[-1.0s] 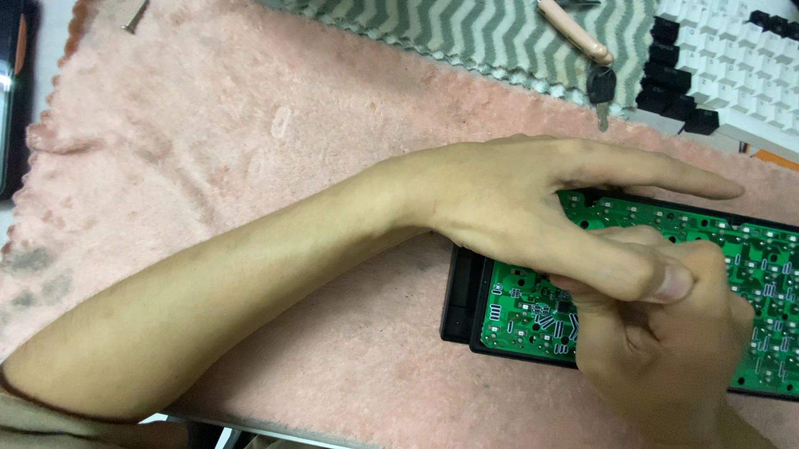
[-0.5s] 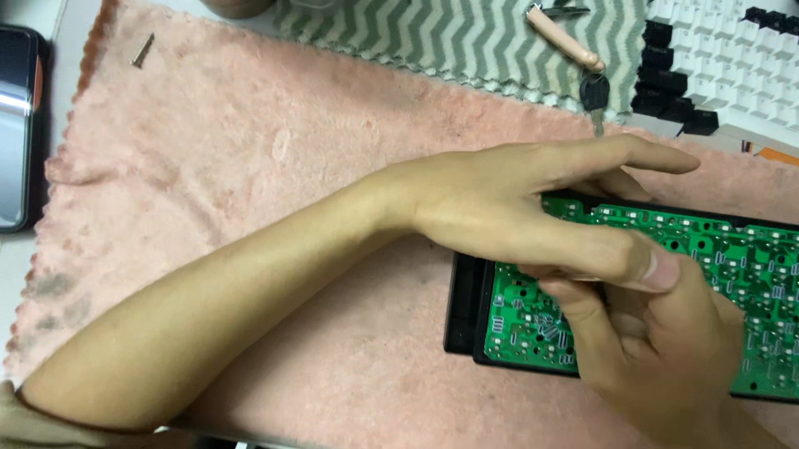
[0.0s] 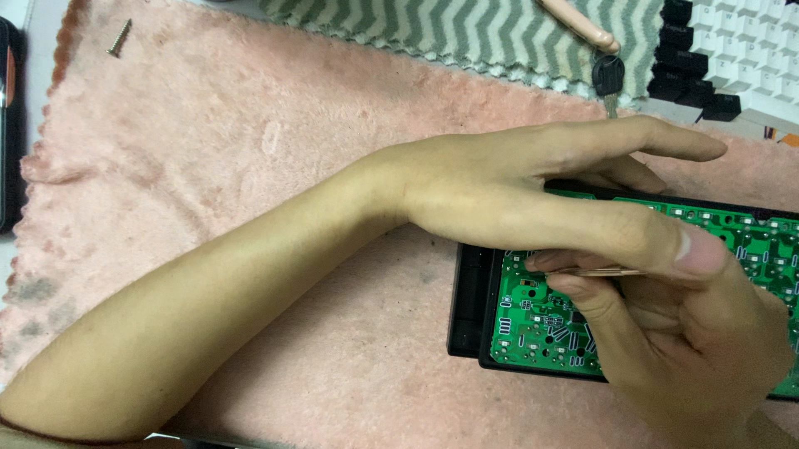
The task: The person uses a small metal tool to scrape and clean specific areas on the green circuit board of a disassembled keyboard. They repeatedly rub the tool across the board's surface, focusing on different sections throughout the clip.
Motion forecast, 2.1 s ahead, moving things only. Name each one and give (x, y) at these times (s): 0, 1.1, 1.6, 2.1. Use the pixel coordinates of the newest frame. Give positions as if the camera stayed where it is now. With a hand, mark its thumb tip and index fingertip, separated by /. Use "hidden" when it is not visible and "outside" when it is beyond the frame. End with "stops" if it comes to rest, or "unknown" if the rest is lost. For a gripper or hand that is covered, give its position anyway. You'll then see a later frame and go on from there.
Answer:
left hand: (676, 250)/(719, 156) (662, 249)/(720, 164) (653, 281)/(727, 177) (653, 275)/(743, 131)
right hand: (568, 263)/(570, 265) (561, 265)/(563, 269) (568, 259)/(556, 268) (566, 246)/(553, 256)

